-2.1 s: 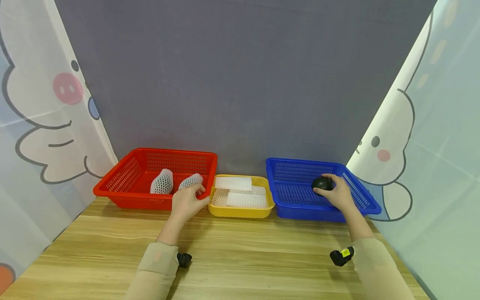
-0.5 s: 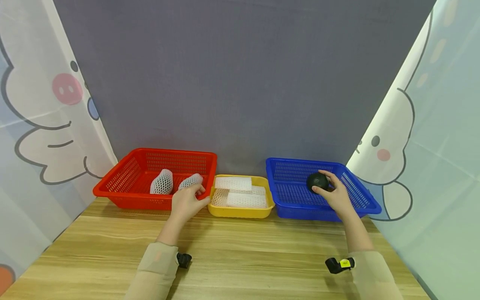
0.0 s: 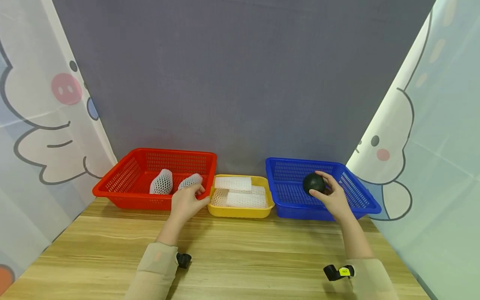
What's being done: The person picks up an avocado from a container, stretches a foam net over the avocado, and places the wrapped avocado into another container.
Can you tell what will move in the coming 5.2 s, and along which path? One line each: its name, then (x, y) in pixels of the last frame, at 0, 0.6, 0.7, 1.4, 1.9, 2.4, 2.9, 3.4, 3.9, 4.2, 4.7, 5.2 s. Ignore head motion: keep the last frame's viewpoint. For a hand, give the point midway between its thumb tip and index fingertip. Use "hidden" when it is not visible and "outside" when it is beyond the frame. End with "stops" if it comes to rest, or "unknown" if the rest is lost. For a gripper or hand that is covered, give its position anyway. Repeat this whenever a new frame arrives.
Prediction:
dark green avocado: (314, 184) (309, 188) (307, 190) (302, 196) (298, 204) (294, 213) (288, 224) (281, 232) (278, 237) (278, 238) (279, 241) (279, 243)
right hand: (316, 182) (311, 187) (308, 190) (303, 198) (298, 207) (294, 218) (288, 230) (280, 239) (278, 244) (277, 247) stops

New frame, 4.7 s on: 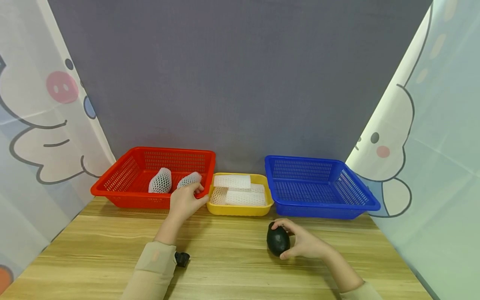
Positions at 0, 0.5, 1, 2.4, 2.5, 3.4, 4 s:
right hand: (277, 248) (277, 249) (275, 248) (273, 244) (274, 243) (276, 232) (278, 222)

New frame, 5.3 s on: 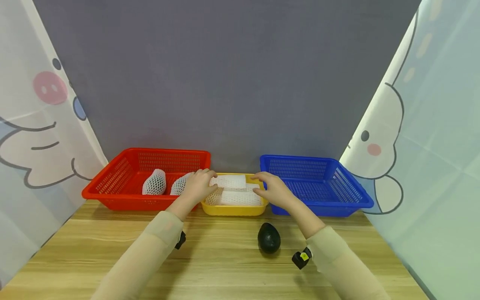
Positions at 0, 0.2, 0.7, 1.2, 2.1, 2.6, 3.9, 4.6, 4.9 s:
white foam net sleeve: (228, 182) (228, 182) (230, 182) (234, 182) (234, 182) (234, 184) (234, 180) (236, 176) (236, 176)
left hand: (214, 183) (215, 183) (219, 181) (225, 182) (224, 185) (223, 186) (221, 183) (226, 179) (227, 178)
right hand: (251, 186) (247, 185) (241, 183) (237, 183) (236, 184) (237, 188) (239, 180) (241, 176) (241, 176)

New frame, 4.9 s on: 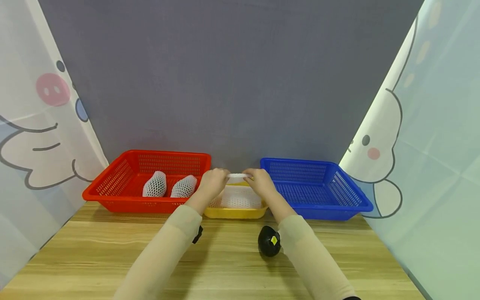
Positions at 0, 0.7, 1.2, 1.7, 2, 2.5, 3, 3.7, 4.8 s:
white foam net sleeve: (236, 178) (239, 178) (242, 182) (243, 189) (243, 192) (243, 197) (242, 199) (241, 201) (235, 200)
left hand: (227, 180) (232, 179) (234, 184) (234, 192) (233, 195) (233, 200) (234, 202) (232, 202) (224, 197)
right hand: (241, 178) (244, 178) (247, 182) (250, 191) (251, 195) (257, 200) (259, 202) (260, 203) (258, 211)

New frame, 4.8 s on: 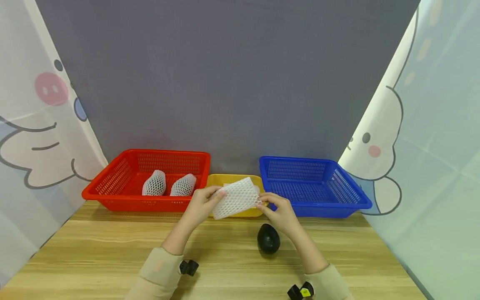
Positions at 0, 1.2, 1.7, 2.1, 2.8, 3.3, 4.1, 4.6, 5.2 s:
left hand: (224, 195) (235, 204) (234, 205) (232, 203) (224, 198) (228, 199) (234, 204) (231, 202) (228, 199)

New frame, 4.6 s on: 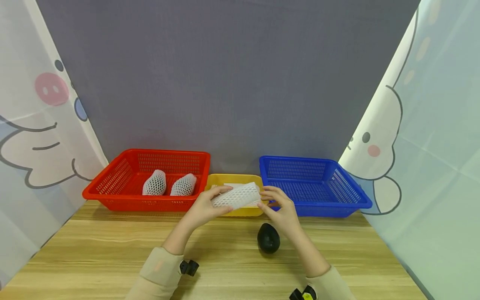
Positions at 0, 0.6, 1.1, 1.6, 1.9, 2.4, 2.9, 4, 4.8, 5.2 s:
right hand: (259, 202) (262, 209) (261, 218) (264, 231) (265, 236) (267, 242) (268, 246) (266, 245) (265, 240) (265, 236)

